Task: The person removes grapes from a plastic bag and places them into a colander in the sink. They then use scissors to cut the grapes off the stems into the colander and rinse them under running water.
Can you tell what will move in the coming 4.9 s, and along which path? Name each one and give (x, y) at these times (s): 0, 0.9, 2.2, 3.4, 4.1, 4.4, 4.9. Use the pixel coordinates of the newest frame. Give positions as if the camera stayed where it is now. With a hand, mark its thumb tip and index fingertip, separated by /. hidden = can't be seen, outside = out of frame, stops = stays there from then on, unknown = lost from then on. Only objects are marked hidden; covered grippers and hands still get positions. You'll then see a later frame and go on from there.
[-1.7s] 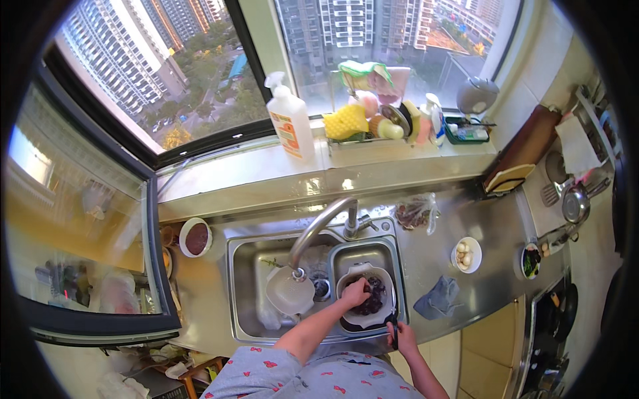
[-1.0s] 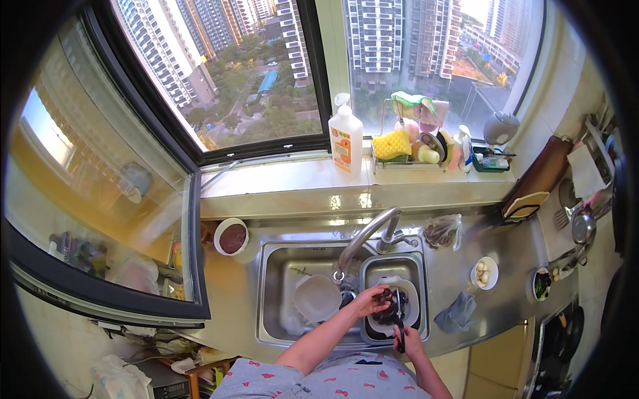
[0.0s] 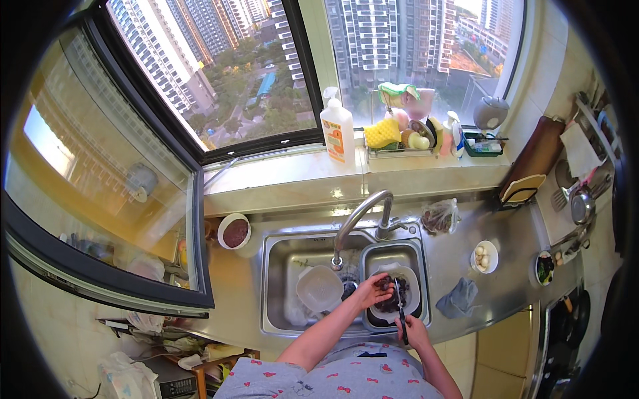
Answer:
black-handled kitchen scissors: (401, 314) (398, 322) (394, 323) (393, 320) (398, 321) (395, 317) (366, 297)
dark purple grapes: (387, 288) (397, 288) (401, 290) (398, 290) (396, 290) (395, 290) (390, 289)
left hand: (381, 276)/(388, 275) (381, 286)/(391, 276) (381, 291)/(393, 285) (383, 288)/(390, 284) (377, 282)/(382, 282) (377, 281)/(383, 281) (339, 273)/(345, 271)
right hand: (396, 321)/(400, 328) (392, 329)/(403, 337) (389, 330)/(398, 340) (388, 319)/(387, 336) (390, 329)/(405, 334) (388, 326)/(404, 326) (367, 306)/(381, 302)

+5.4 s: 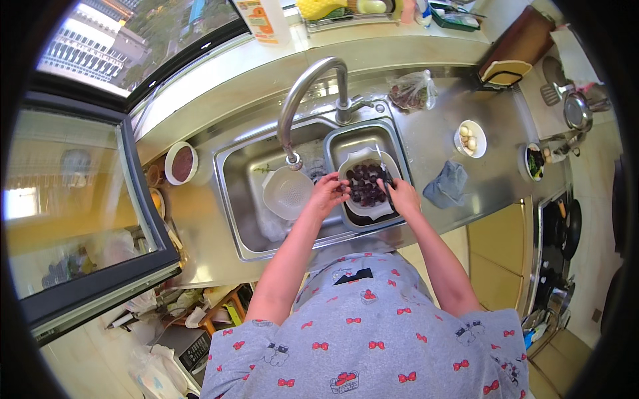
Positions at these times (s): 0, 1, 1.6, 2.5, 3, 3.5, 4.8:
black-handled kitchen scissors: (385, 176) (412, 214) (405, 219) (395, 220) (407, 231) (404, 227) (394, 221)
dark purple grapes: (365, 186) (380, 180) (376, 185) (372, 183) stops
left hand: (338, 180)/(337, 174) (365, 176)/(368, 165) (367, 182)/(369, 171) (356, 195)/(363, 184) (365, 189)/(373, 181) (360, 182)/(361, 174) (369, 179)/(372, 173)
right hand: (378, 181)/(393, 193) (407, 218)/(416, 226) (399, 224)/(409, 231) (391, 228)/(401, 236) (402, 236)/(411, 246) (399, 232)/(409, 243) (390, 230)/(400, 235)

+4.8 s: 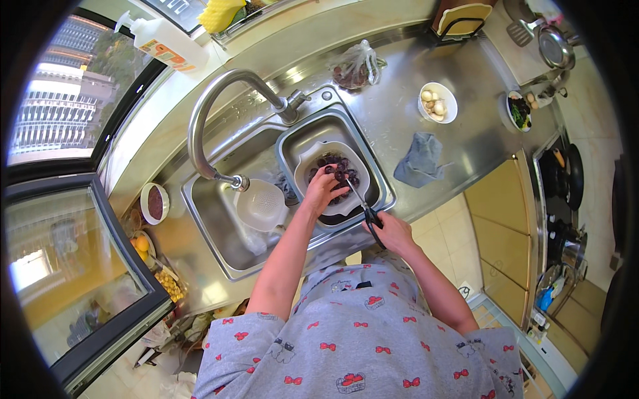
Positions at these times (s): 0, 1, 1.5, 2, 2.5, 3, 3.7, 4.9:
black-handled kitchen scissors: (368, 213) (355, 219) (349, 220) (346, 218) (363, 223) (374, 221) (380, 218) (321, 218)
left hand: (333, 174)/(336, 166) (328, 188)/(331, 180) (317, 185)/(324, 182) (321, 188)/(327, 184) (330, 188)/(328, 181) (346, 187)/(335, 166) (342, 169)/(335, 161) (296, 204)/(292, 194)
right hand: (364, 224)/(380, 226) (347, 223)/(361, 236) (347, 222)/(352, 241) (341, 221)/(348, 237) (358, 227)/(363, 243) (369, 227)/(373, 241) (375, 224)/(380, 239) (326, 233)/(343, 224)

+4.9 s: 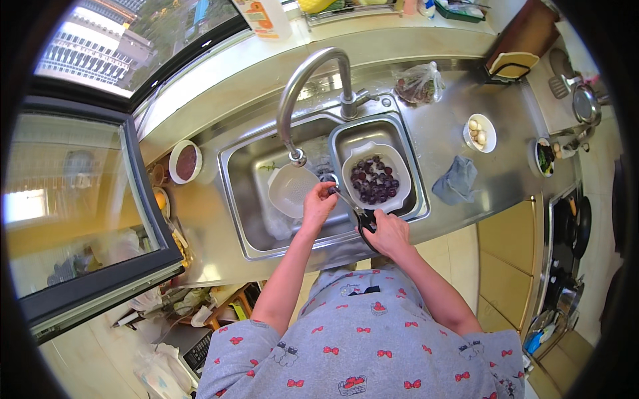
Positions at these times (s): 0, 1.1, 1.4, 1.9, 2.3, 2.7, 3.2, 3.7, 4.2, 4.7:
black-handled kitchen scissors: (360, 213) (402, 216) (417, 219) (425, 224) (421, 220) (413, 224) (411, 226) (406, 229) (411, 228) (420, 219)
left hand: (337, 195)/(335, 185) (359, 194)/(356, 185) (376, 198)/(388, 182) (364, 174)/(374, 164) (362, 171)/(367, 158) (373, 200)/(378, 172) (373, 175)/(375, 169) (371, 171)/(373, 160) (369, 191)/(374, 173) (373, 170)/(382, 156)
right hand: (362, 228)/(379, 223) (393, 223)/(404, 229) (411, 224)/(420, 233) (419, 228)/(429, 237) (415, 223)/(423, 231) (407, 231)/(418, 239) (405, 234)/(417, 243) (401, 236)/(413, 245) (405, 237)/(418, 245) (415, 224)/(425, 229)

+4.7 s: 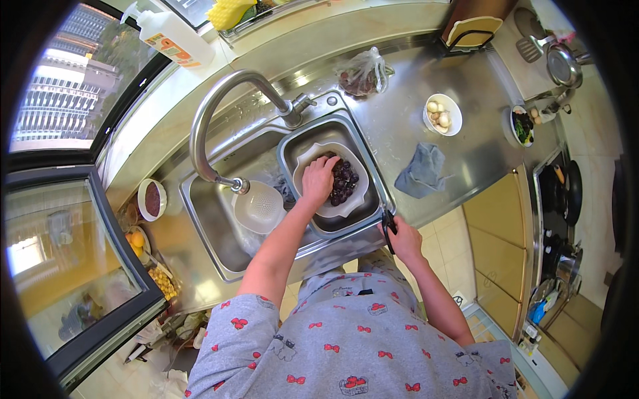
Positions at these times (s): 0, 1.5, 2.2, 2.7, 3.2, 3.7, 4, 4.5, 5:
black-handled kitchen scissors: (386, 218) (394, 203) (393, 204) (389, 208) stops
left hand: (330, 174)/(337, 158) (338, 191)/(335, 166) (328, 186)/(329, 180) (317, 176)/(320, 167) (315, 170)/(328, 168) (327, 176)/(327, 167) (327, 180)/(327, 173) (326, 176)/(329, 171) (329, 174)/(331, 176)
right hand: (381, 225)/(393, 227) (393, 212)/(402, 211) (391, 213)/(401, 212) (387, 216)/(397, 216) (381, 219)/(391, 217) stops

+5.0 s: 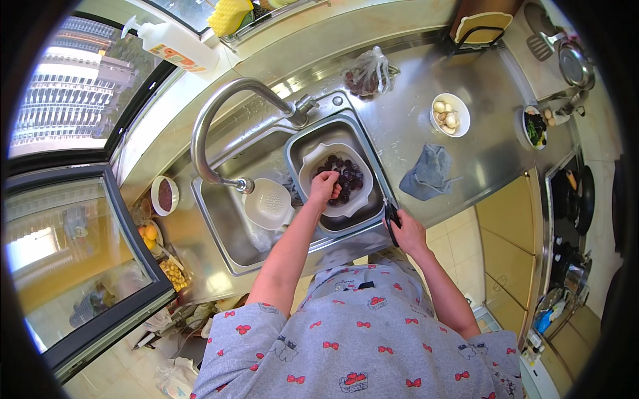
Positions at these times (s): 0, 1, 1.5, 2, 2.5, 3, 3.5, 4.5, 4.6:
left hand: (336, 173)/(338, 175) (346, 193)/(343, 183) (343, 183)/(344, 163) (341, 192)/(342, 183) (351, 193)/(350, 173) (341, 196)/(343, 184) (339, 181)/(342, 164) (344, 191)/(346, 182) (344, 187)/(344, 178)

